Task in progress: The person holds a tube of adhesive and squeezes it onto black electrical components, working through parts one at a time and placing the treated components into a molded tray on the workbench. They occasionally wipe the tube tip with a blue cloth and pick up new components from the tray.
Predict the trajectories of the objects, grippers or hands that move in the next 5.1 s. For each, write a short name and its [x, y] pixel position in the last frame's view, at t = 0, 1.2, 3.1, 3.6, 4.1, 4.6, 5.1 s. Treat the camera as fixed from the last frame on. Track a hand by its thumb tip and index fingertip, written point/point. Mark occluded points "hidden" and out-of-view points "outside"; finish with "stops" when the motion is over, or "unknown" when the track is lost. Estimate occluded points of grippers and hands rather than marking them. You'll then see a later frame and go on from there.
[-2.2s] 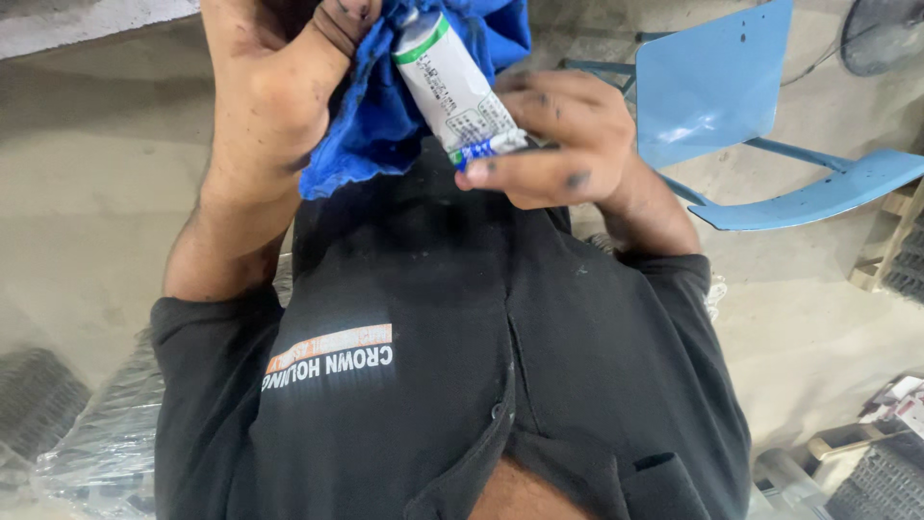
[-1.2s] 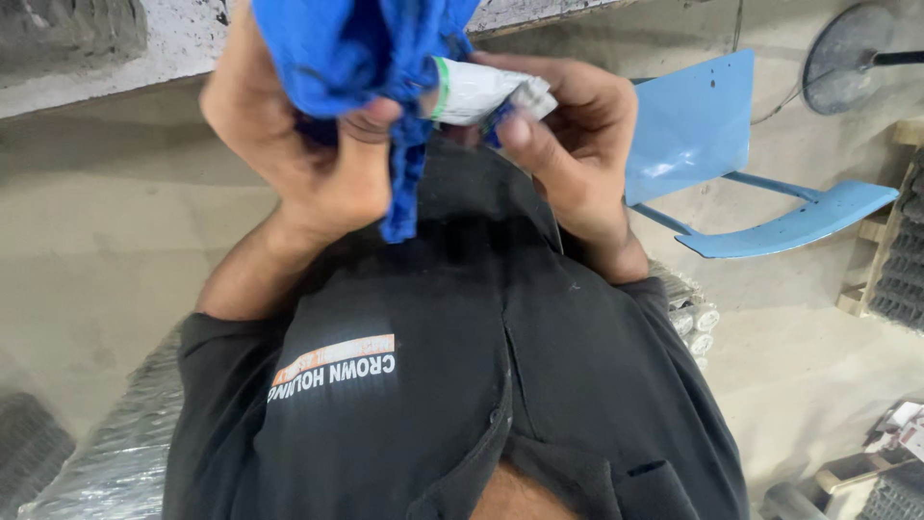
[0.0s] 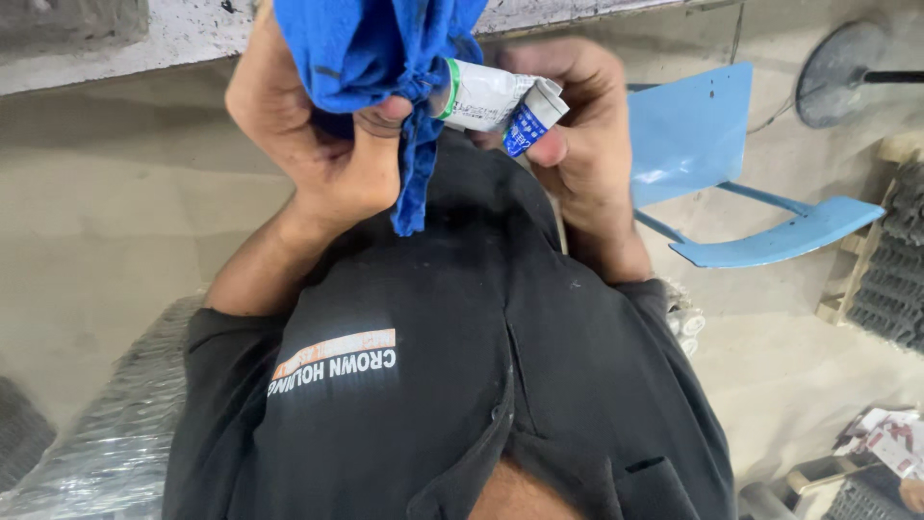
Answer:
white adhesive tube: [487, 98] [398, 26] outside hidden hidden hidden hidden
blue cloth: [375, 65] [341, 70] outside stops
left hand: [404, 95]/[351, 19] outside unknown
right hand: [534, 154]/[514, 58] [406, 39]/outside outside unknown

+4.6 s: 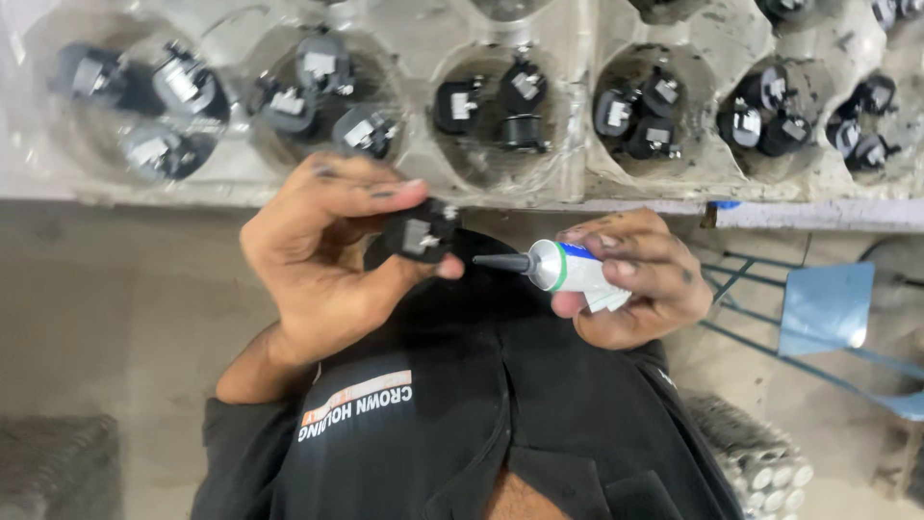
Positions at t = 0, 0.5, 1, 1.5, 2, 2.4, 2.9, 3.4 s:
white adhesive tube: [573, 269] [544, 261] [547, 272] [534, 280] [592, 312] [687, 315] [784, 325] [776, 302]
black electrical component: [423, 233] [410, 236] [415, 238] [413, 246] [475, 288] [600, 285] [676, 277] [690, 283]
left hand: [438, 241]/[405, 189] [427, 249]/[396, 196] [432, 253]/[405, 203] [428, 287]/[408, 200] [475, 326]/[481, 246] [602, 328]/[594, 246] [677, 314]/[676, 248] [678, 313]/[678, 256]
right hand: [558, 303]/[608, 267] [532, 272]/[580, 265] [538, 282]/[581, 286] [545, 286]/[576, 293] [585, 324]/[635, 310] [676, 326]/[728, 318] [764, 338]/[823, 335] [758, 304]/[817, 314]

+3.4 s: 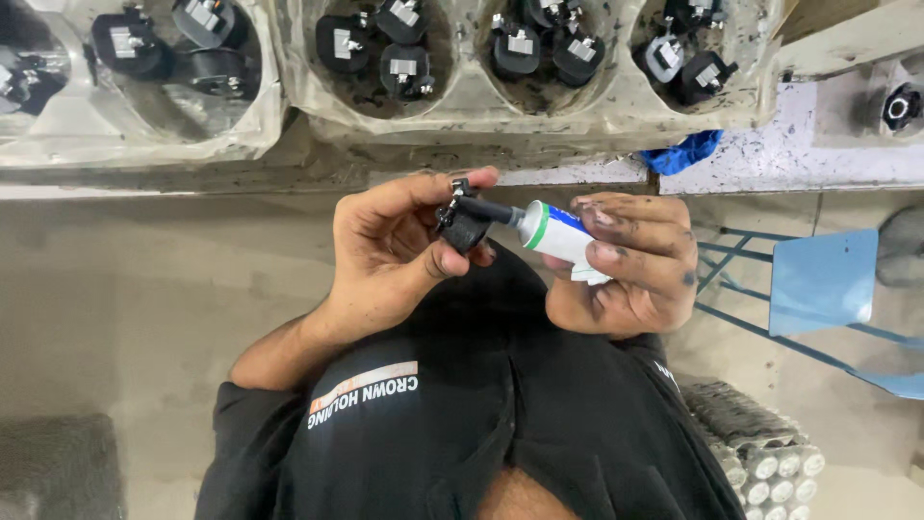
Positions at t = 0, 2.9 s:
white adhesive tube: [560, 237] [457, 189]
right hand: [547, 242]/[599, 247] [445, 210]/[510, 197]

